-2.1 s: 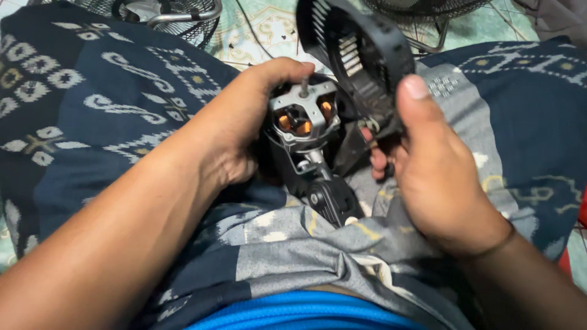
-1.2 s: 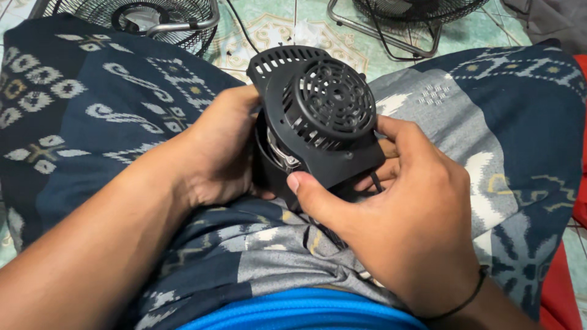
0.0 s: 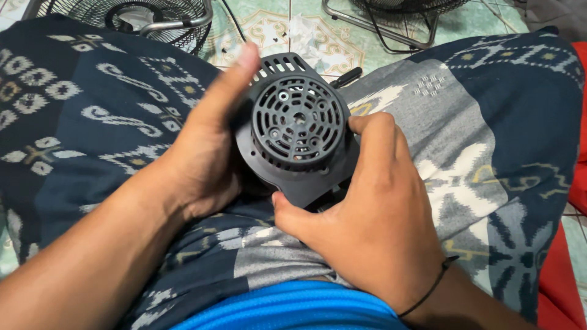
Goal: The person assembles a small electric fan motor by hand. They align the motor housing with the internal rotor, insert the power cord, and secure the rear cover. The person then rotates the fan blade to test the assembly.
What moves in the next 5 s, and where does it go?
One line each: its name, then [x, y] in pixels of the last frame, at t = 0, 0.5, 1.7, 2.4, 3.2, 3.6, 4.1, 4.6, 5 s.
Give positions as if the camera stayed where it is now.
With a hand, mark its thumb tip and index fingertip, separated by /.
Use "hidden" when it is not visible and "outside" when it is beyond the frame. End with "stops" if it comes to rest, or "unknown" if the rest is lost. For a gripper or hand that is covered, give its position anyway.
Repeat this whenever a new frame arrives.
black fan motor housing with bracket: [280, 165] [283, 165] [303, 149] [325, 86] [308, 89] [325, 85] [336, 88] [261, 174] [235, 200]
black vented motor cover: [296, 126] [306, 121] [360, 98] [423, 69] [426, 72] [419, 73] [420, 70] [301, 117] [268, 144]
left hand: [250, 58]/[312, 90] [267, 70]/[315, 111] [314, 153]/[296, 127] [377, 82]/outside [361, 82]/[253, 23] [371, 76]/outside [372, 90]/[300, 18] [264, 139]/[256, 128] [229, 74]/[258, 97]
right hand: [281, 197]/[356, 121] [284, 186]/[356, 121] [363, 155]/[350, 120] [451, 51]/[358, 62] [465, 58]/[361, 57] [448, 71]/[363, 75] [440, 69]/[365, 103] [302, 174]/[326, 152] [259, 225]/[343, 160]

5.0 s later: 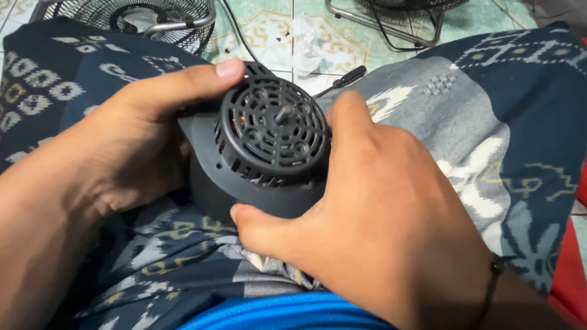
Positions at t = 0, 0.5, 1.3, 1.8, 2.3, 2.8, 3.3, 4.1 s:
black fan motor housing with bracket: [234, 192] [244, 184] [283, 145] [286, 148] [279, 152] [279, 154] [296, 152] [311, 147]
black vented motor cover: [268, 136] [250, 137] [273, 123] [279, 124] [277, 113] [273, 119] [283, 128] [275, 125]
black power cord: [241, 39] [241, 39] [241, 39] [241, 39] [241, 39] [241, 39] [241, 39] [369, 111]
left hand: [225, 63]/[258, 88] [171, 90]/[243, 102] [267, 193]/[270, 70] [267, 177]/[261, 74] [230, 106]/[229, 111] [230, 116]/[228, 117] [264, 188]/[304, 67] [275, 180]/[290, 92]
right hand: [258, 218]/[345, 152] [266, 235]/[316, 130] [302, 175]/[314, 96] [311, 181]/[320, 99] [307, 169]/[329, 90] [305, 186]/[318, 98] [310, 190]/[314, 105] [328, 121]/[326, 106]

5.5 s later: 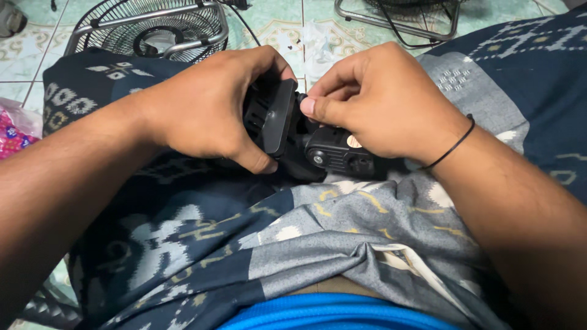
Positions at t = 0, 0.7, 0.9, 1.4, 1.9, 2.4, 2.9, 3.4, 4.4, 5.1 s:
black fan motor housing with bracket: [305, 148] [301, 152] [300, 152] [302, 152] [301, 154] [301, 154] [295, 155] [298, 153] [291, 218] [295, 231]
black vented motor cover: [273, 117] [271, 119] [270, 119] [272, 122] [272, 124] [272, 130] [264, 124] [266, 120] [244, 124] [246, 141]
black power cord: [307, 97] [303, 98] [302, 97] [306, 100] [332, 97] [331, 99] [300, 101] [297, 97] [299, 108] [361, 114]
left hand: [265, 168]/[285, 83] [264, 168]/[281, 85] [265, 167]/[282, 83] [264, 171]/[285, 80] [266, 172]/[287, 91] [263, 174]/[288, 101] [259, 175]/[279, 86] [258, 170]/[274, 91] [194, 207]/[317, 130] [193, 213]/[326, 135]
right hand: [309, 106]/[313, 102] [304, 104]/[308, 102] [306, 104]/[307, 95] [305, 112]/[308, 114] [309, 110]/[312, 98] [306, 113]/[311, 108] [299, 111]/[303, 116] [303, 111]/[308, 108] [330, 132]/[305, 94] [327, 143]/[312, 128]

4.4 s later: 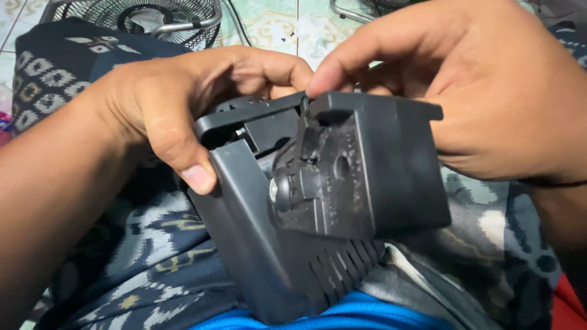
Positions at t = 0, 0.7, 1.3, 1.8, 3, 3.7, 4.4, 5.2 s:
black fan motor housing with bracket: [293, 211] [297, 224] [294, 229] [291, 220] [341, 114] [317, 92] [309, 141] [313, 144]
black vented motor cover: [252, 110] [253, 128] [254, 138] [243, 136] [222, 72] [250, 64] [297, 70] [290, 74]
black power cord: [310, 99] [374, 111] [383, 121] [240, 29] hidden hidden [413, 72] [411, 77]
left hand: [195, 192]/[325, 123] [194, 199]/[333, 129] [204, 240]/[323, 147] [205, 228]/[300, 137] [221, 175]/outside [281, 193]/[287, 17] [294, 198]/[320, 74] [293, 199]/[319, 79]
right hand: [340, 126]/[317, 85] [336, 138]/[321, 120] [360, 159]/[334, 121] [435, 93]/[421, 28] [325, 193]/[367, 25] [286, 135]/[347, 44] [323, 209]/[353, 124] [324, 174]/[345, 123]

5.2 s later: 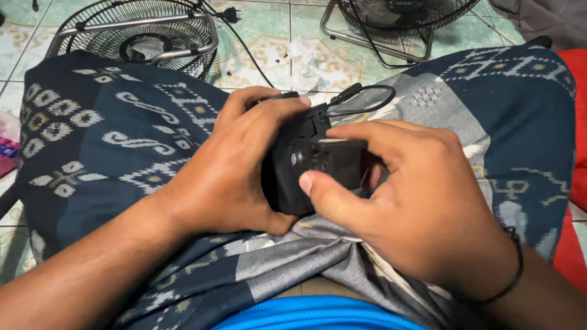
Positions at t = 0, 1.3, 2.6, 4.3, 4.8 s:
black fan motor housing with bracket: [303, 160] [300, 146] [295, 155] [278, 155] [279, 148]
black vented motor cover: [280, 99] [305, 95] [301, 112] [280, 116] [285, 113]
black power cord: [383, 99] [351, 196] [369, 163] [363, 155] [363, 155]
left hand: [287, 213]/[305, 103] [244, 60]/[263, 44] [279, 62]/[311, 95] [286, 167]/[283, 81] [289, 163]/[284, 79]
right hand: [313, 186]/[330, 140] [344, 60]/[297, 73] [331, 79]/[310, 92] [300, 52]/[303, 56] [284, 87]/[291, 85]

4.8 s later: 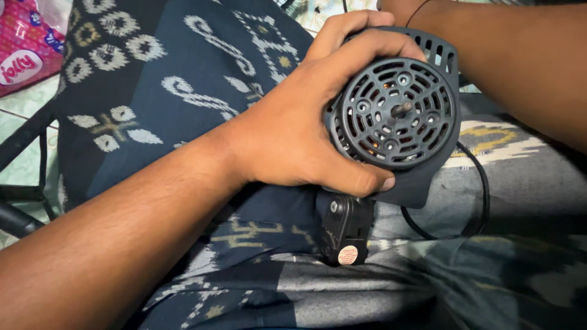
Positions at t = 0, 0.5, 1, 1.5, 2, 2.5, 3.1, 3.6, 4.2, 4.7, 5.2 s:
black fan motor housing with bracket: [371, 165] [368, 165] [371, 170] [368, 168] [366, 171] [363, 166] [362, 167] [358, 168] [378, 119] [380, 115] [386, 118]
black vented motor cover: [396, 115] [389, 107] [389, 118] [383, 118] [380, 120] [378, 116] [377, 119] [371, 116] [380, 99] [384, 101] [388, 100]
small black screw: hidden hidden hidden [430, 112] [417, 128] [410, 123] [413, 122] hidden hidden hidden hidden
left hand: [376, 186]/[417, 61] [372, 180]/[407, 59] [380, 191]/[411, 61] [385, 189]/[401, 56] [383, 191]/[395, 57] [380, 188]/[391, 59] [380, 190]/[389, 62] [379, 188]/[388, 56] [381, 171]/[399, 54] [383, 172]/[403, 51] [388, 177]/[409, 51]
right hand: [360, 40]/[368, 39] [361, 3]/[367, 2] outside [447, 121]/[435, 112] [429, 133]/[426, 111] [421, 123]/[424, 109] [432, 131]/[429, 107] [425, 138]/[423, 94] outside [388, 30]/[384, 39] [386, 39]/[381, 29]

